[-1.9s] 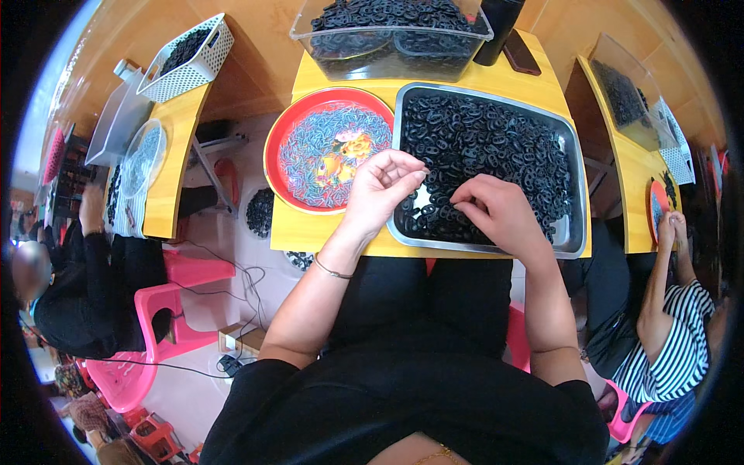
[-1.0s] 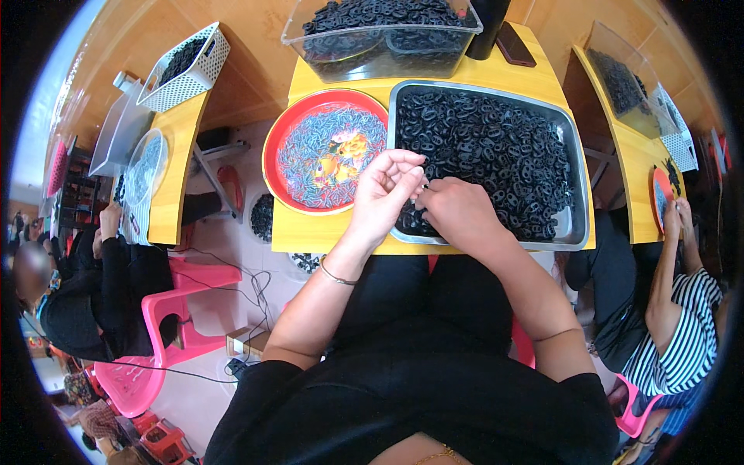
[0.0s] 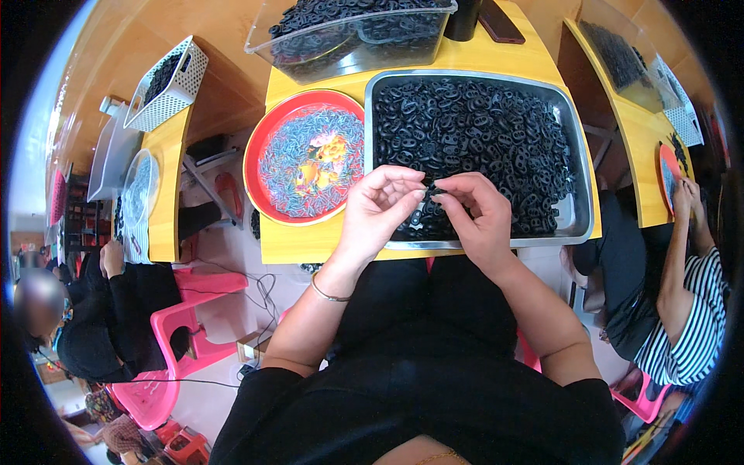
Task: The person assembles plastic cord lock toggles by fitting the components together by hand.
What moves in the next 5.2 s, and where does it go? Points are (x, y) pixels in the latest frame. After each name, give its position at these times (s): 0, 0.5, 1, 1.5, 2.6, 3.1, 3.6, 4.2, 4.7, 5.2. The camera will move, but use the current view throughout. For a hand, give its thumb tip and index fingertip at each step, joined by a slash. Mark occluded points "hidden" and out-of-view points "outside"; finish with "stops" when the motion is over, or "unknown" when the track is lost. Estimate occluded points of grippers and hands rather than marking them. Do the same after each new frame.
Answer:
left hand: (422, 192)/(423, 174) (425, 196)/(423, 175) (426, 196)/(422, 171) (428, 196)/(429, 187) (430, 197)/(430, 189) (424, 195)/(425, 187) (431, 200)/(432, 192) (424, 193)/(427, 183) (426, 195)/(428, 184) (428, 200)/(435, 187)

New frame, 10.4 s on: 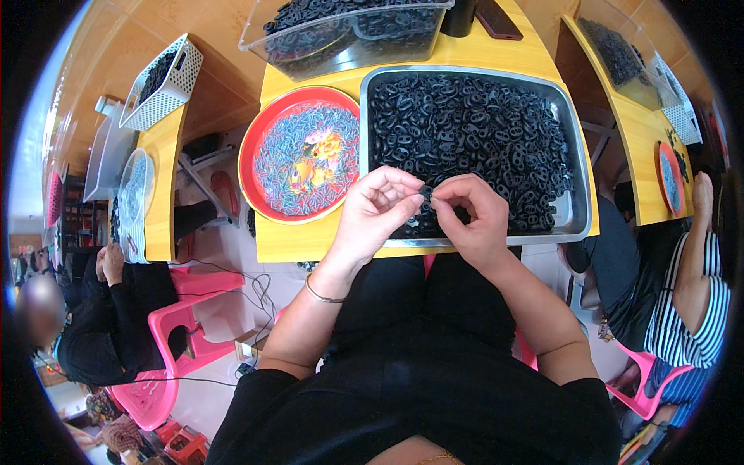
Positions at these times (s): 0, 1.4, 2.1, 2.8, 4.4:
left hand: (420, 197)/(421, 181) (421, 196)/(421, 182) (421, 187)/(425, 188) stops

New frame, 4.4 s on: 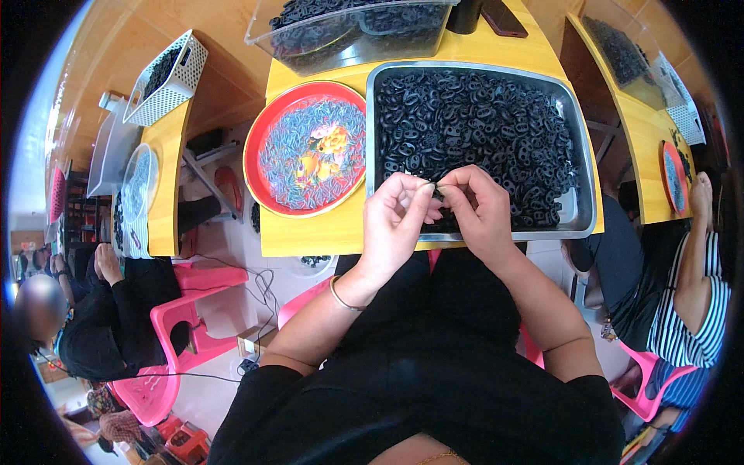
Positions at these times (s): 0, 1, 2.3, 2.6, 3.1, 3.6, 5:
left hand: (432, 185)/(433, 188) (431, 182)/(436, 179) (421, 208)/(425, 194) (417, 203)/(417, 193) (412, 200)/(411, 196) (423, 200)/(423, 185) (423, 185)/(426, 166)
right hand: (451, 185)/(450, 183) (447, 192)/(452, 179) (466, 175)/(452, 166) (471, 171)/(452, 164) (453, 185)/(442, 164) (458, 180)/(445, 170) (448, 188)/(449, 174)

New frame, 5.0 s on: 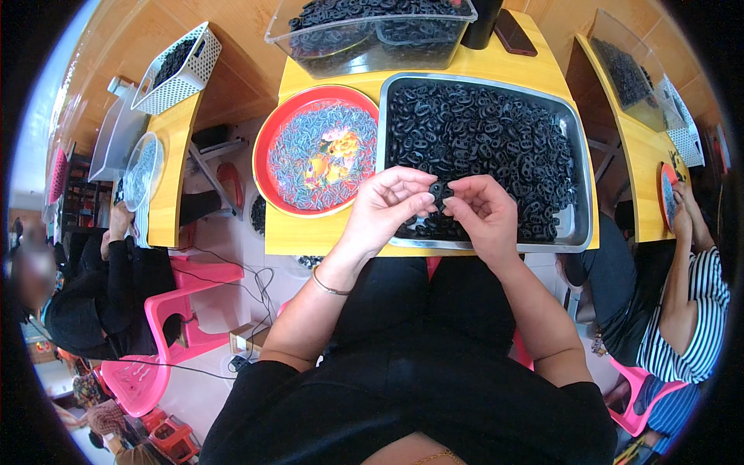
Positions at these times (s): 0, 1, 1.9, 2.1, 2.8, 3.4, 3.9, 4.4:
black plastic toggle piece: (448, 194) (448, 194) (444, 196) (446, 196) (442, 203) (442, 208) stops
black plastic toggle piece: (437, 192) (440, 193) (441, 195) (442, 195) (439, 203) (440, 208) stops
left hand: (429, 194)/(433, 176) (432, 197)/(435, 179) (433, 200)/(437, 185) (435, 198)/(440, 182) (433, 195)/(431, 189) (435, 201)/(433, 197) stops
right hand: (453, 198)/(454, 185) (454, 199)/(457, 185) (453, 201)/(457, 192) (452, 202)/(457, 190) (439, 216)/(441, 187) (436, 218)/(443, 195) stops

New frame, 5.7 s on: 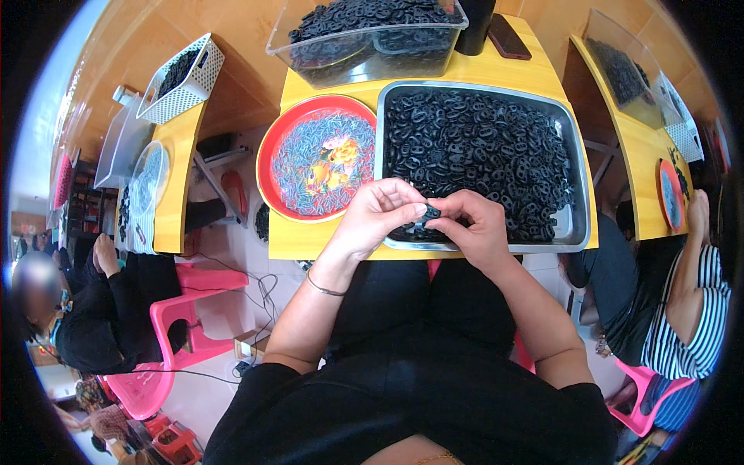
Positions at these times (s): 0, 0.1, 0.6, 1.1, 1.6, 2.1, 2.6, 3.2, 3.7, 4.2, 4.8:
black plastic toggle piece: (430, 214) (429, 214) (429, 211) (430, 216) (426, 210) outside hidden hidden hidden hidden hidden
black plastic toggle piece: (428, 214) (428, 214) (428, 211) (429, 216) (425, 210) outside hidden hidden hidden hidden hidden
small metal spring pin: hidden hidden hidden hidden hidden hidden hidden hidden (349, 157) (404, 170) (396, 174)
left hand: (424, 206)/(425, 199) (423, 207)/(425, 200) (423, 204)/(425, 197) (425, 208)/(426, 201) (421, 202)/(421, 195) outside (333, 139)/(335, 133) (327, 165)/(323, 163) (344, 161)/(337, 160) (402, 174)/(404, 161) (390, 174)/(396, 166)
right hand: (435, 220)/(437, 201) (435, 220)/(437, 202) (433, 222)/(436, 197) (435, 224)/(438, 204) (432, 222)/(436, 197) (447, 208)/(442, 215) (444, 208)/(437, 204) (445, 207)/(437, 206) (446, 195)/(440, 189) (449, 201)/(446, 194) (432, 212)/(428, 206)

